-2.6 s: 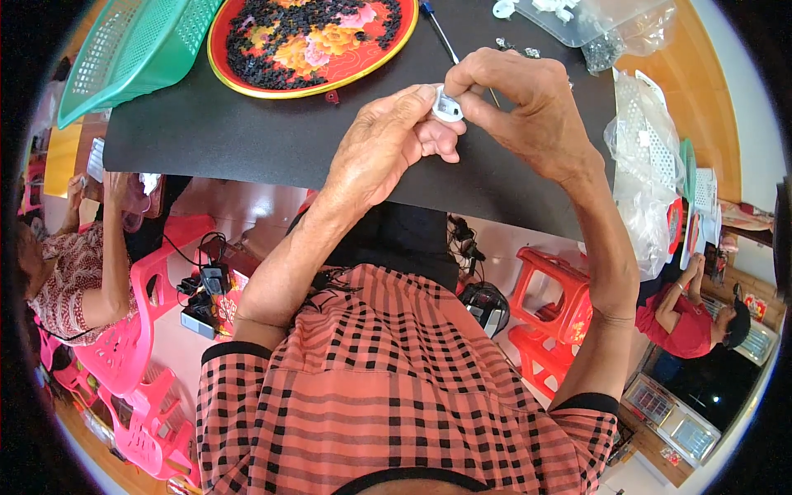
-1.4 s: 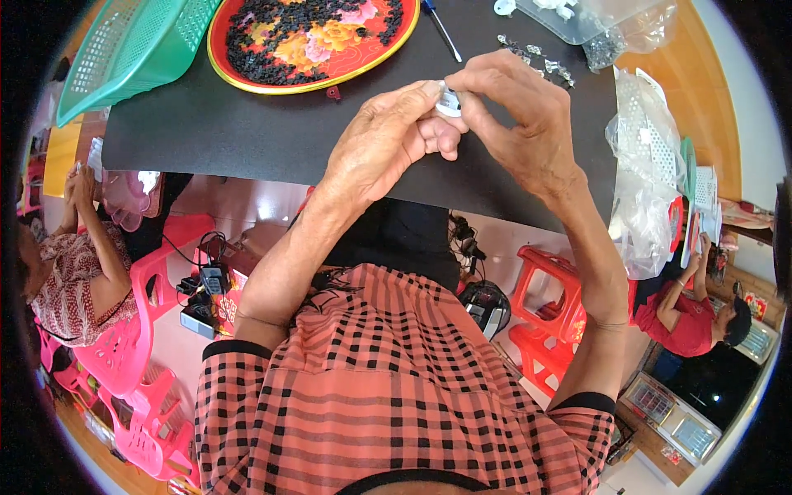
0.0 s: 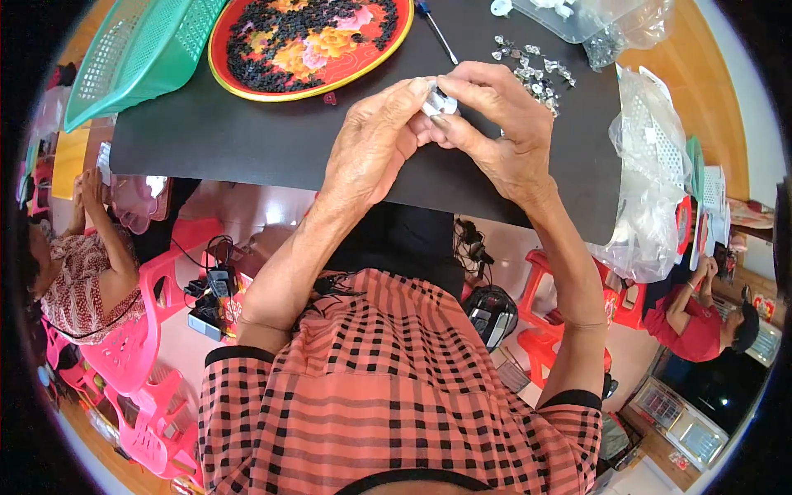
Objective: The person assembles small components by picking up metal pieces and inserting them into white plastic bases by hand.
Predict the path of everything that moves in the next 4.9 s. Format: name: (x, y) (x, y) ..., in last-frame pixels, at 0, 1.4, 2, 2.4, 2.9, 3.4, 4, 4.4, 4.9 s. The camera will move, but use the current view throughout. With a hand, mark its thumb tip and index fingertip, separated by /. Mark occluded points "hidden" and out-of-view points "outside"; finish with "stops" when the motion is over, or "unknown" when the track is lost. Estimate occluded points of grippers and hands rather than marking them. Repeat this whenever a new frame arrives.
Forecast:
white plastic base with insert: (439, 103) (441, 112) (448, 113) (442, 110) (447, 116) (451, 105) (449, 114) (447, 115) (452, 122)
left hand: (416, 83)/(446, 97) (417, 85)/(449, 104) (419, 83)/(448, 90) (414, 81)/(445, 89) (416, 87)/(449, 95) (426, 94)/(448, 96) (426, 95)/(454, 102) (424, 97)/(446, 104) (429, 99)/(456, 109)
right hand: (441, 122)/(445, 85) (449, 118)/(451, 93) (456, 118)/(455, 93) (456, 120)/(455, 94) (457, 123)/(459, 100) (476, 108)/(474, 89) (466, 117)/(463, 100) (448, 136)/(462, 105) (441, 143)/(461, 112)

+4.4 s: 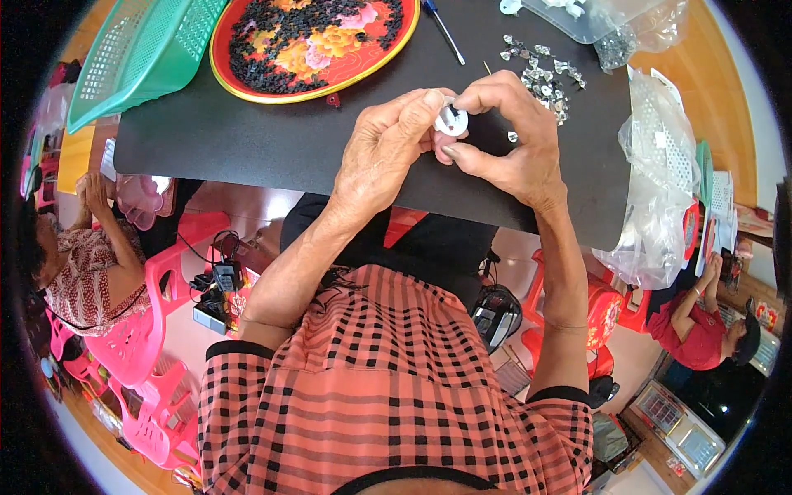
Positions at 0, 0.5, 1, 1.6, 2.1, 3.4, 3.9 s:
white plastic base with insert: (452, 120) (454, 126) (453, 126) (459, 135) (452, 125) hidden outside
left hand: (430, 99)/(453, 106) (435, 101)/(463, 111) (435, 102)/(462, 114) (454, 111)/(466, 127) (435, 100)/(464, 112) (151, 16)/(153, 6) (452, 126)/(465, 123)
right hand: (454, 139)/(468, 107) (446, 146)/(468, 115) (448, 143)/(468, 116) (451, 151)/(476, 122) (455, 138)/(467, 115) (454, 126)/(461, 110) (536, 67)/(535, 49)

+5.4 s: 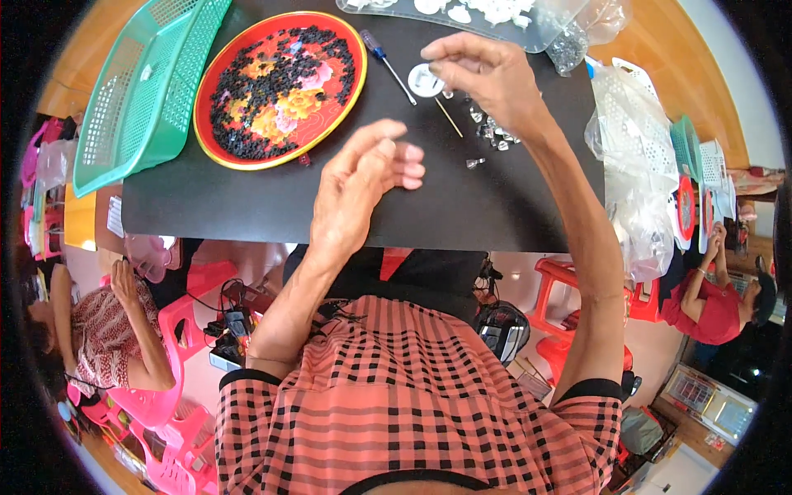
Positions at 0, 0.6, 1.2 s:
round white plastic base: (426, 80) (411, 143) (418, 144)
left hand: (384, 146)/(402, 131) (387, 135)/(410, 126) (392, 139)/(418, 120)
right hand: (435, 68)/(426, 59) (420, 131)/(411, 118) (433, 118)/(425, 112)

